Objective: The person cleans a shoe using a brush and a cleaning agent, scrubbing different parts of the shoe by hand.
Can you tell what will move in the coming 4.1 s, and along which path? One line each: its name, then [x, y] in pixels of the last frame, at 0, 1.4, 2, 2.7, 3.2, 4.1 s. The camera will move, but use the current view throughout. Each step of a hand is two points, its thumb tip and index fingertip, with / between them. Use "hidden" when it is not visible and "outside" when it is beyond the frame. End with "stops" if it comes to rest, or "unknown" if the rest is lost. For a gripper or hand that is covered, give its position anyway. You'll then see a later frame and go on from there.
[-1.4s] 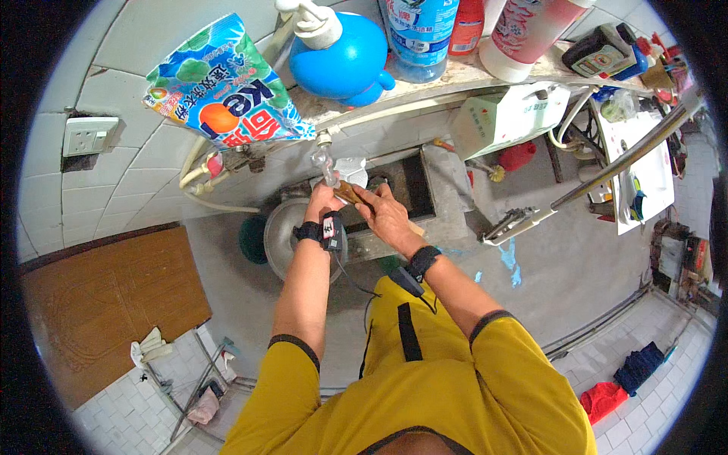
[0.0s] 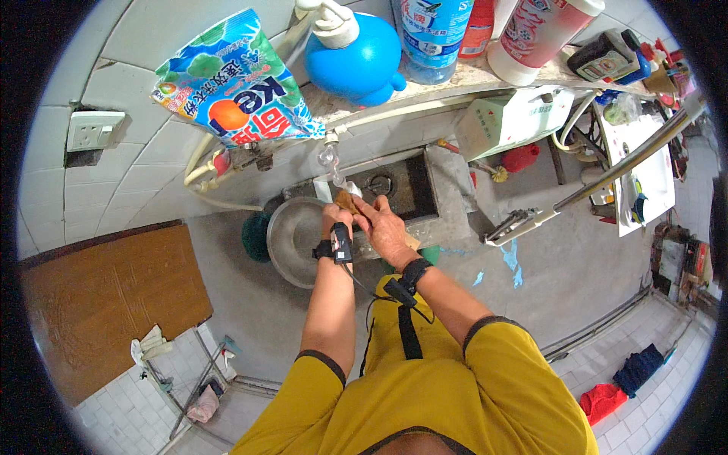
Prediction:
white sneaker with green and navy accents: [350, 192] [340, 191] [352, 195] [358, 206] [376, 204] [375, 207]
wooden scrub brush with red bristles: [366, 214] [359, 210] [386, 184] [389, 202] [404, 216] [403, 229]
left hand: [349, 206]/[348, 205] [348, 207]/[351, 205] [337, 202]/[341, 198] [343, 206]/[350, 195] [337, 167]/[324, 151] [334, 166]/[324, 148]
right hand: [358, 215]/[357, 195] [354, 212]/[350, 192] [379, 178]/[382, 164] [370, 186]/[378, 199] [386, 192]/[393, 200] [394, 198]/[407, 203]

